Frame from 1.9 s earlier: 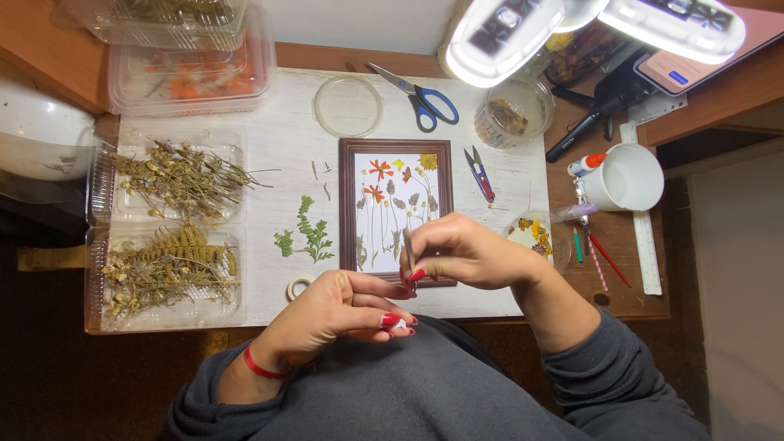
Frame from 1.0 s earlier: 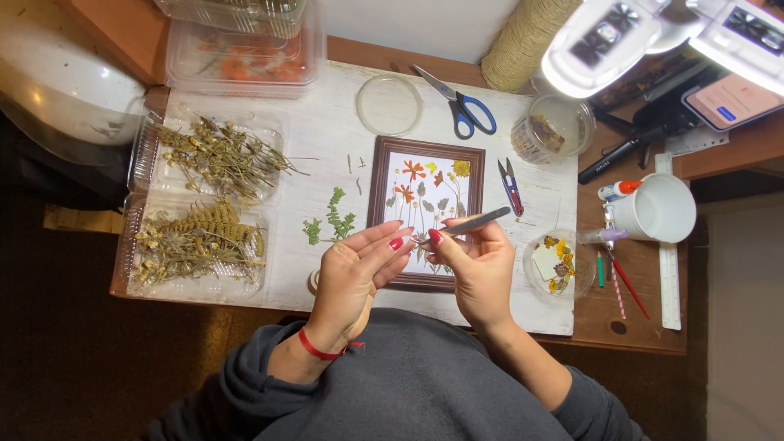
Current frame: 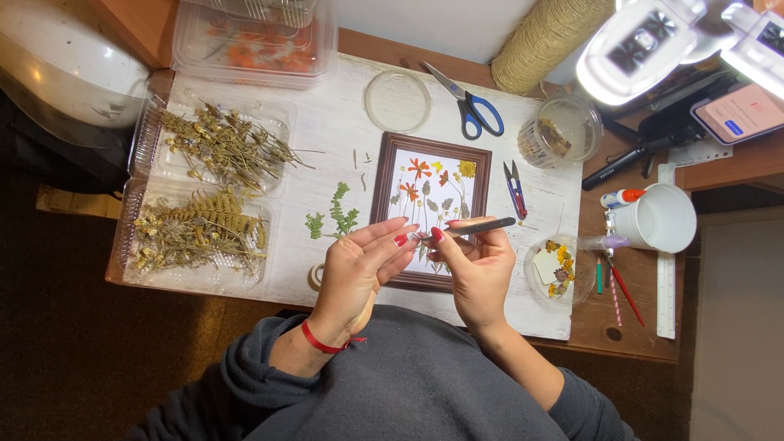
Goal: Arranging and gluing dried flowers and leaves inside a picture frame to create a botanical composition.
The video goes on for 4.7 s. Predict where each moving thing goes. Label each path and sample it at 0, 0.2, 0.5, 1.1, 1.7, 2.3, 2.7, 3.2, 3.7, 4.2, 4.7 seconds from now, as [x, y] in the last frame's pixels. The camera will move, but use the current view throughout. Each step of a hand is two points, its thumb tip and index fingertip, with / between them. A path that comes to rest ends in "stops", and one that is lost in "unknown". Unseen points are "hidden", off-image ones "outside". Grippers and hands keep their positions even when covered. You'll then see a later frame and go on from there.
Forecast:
metal tweezers: [472, 228] [472, 228] [473, 228] [473, 229] [473, 236] [472, 243] [470, 253] [452, 294] [470, 285] [489, 232] [484, 234]
right hand: [444, 235]/[453, 226] [444, 235]/[453, 225] [444, 235]/[453, 226] [445, 236]/[454, 226] [444, 239]/[455, 231] [440, 243]/[452, 236] [438, 250]/[450, 237] [433, 258]/[435, 253] [438, 255]/[443, 245] [470, 233]/[470, 225] [462, 236]/[464, 226]

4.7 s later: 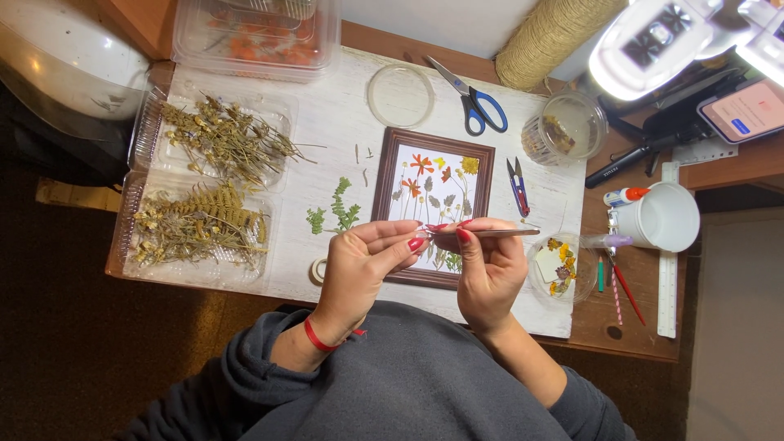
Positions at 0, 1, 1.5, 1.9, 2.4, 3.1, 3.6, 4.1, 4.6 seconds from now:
metal tweezers: [488, 233] [487, 234] [482, 240] [467, 290] [503, 223] [480, 232] [480, 235] [512, 183] [469, 162]
left hand: [410, 239]/[417, 225] [410, 239]/[416, 225] [410, 238]/[415, 224] [409, 241]/[417, 226] [410, 242]/[418, 228] [414, 268]/[426, 247] [413, 262]/[428, 243] [408, 254]/[412, 238] [392, 256]/[398, 250]
right hand: [465, 235]/[467, 224] [463, 237]/[465, 228] [459, 240]/[463, 230] [447, 253]/[448, 246] [486, 225]/[486, 216] [466, 238]/[465, 226] [464, 237]/[467, 226] [497, 189]/[504, 176] [466, 174]/[465, 168]

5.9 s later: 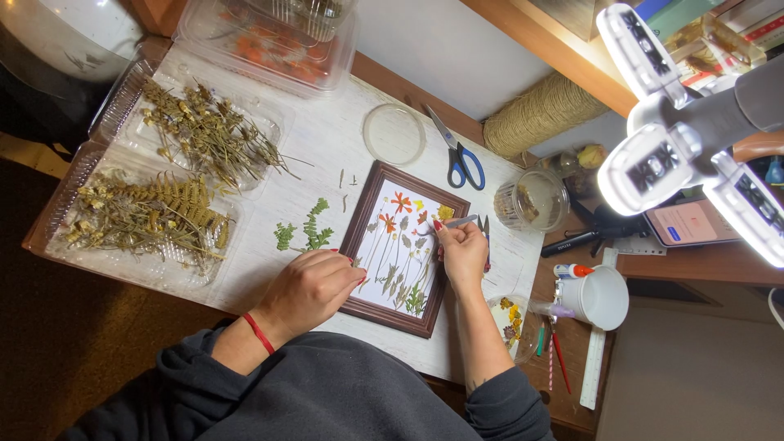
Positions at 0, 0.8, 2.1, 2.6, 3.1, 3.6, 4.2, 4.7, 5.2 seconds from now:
metal tweezers: [451, 224] [446, 212] [401, 199] [402, 201] [401, 200] [421, 191] [458, 223] stops
left hand: [355, 280]/[362, 273] [355, 280]/[361, 273] [359, 284]/[364, 278] [360, 284]/[364, 278] [358, 283]/[362, 277] [357, 282]/[362, 276] [389, 264]/[394, 256] [412, 268]/[419, 246] [414, 269]/[418, 245]
right hand: [439, 225]/[444, 226] [444, 217]/[446, 212] [415, 212]/[412, 210] [414, 216]/[412, 212] [411, 216]/[413, 211] [423, 211]/[424, 205] [448, 227]/[450, 230] stops

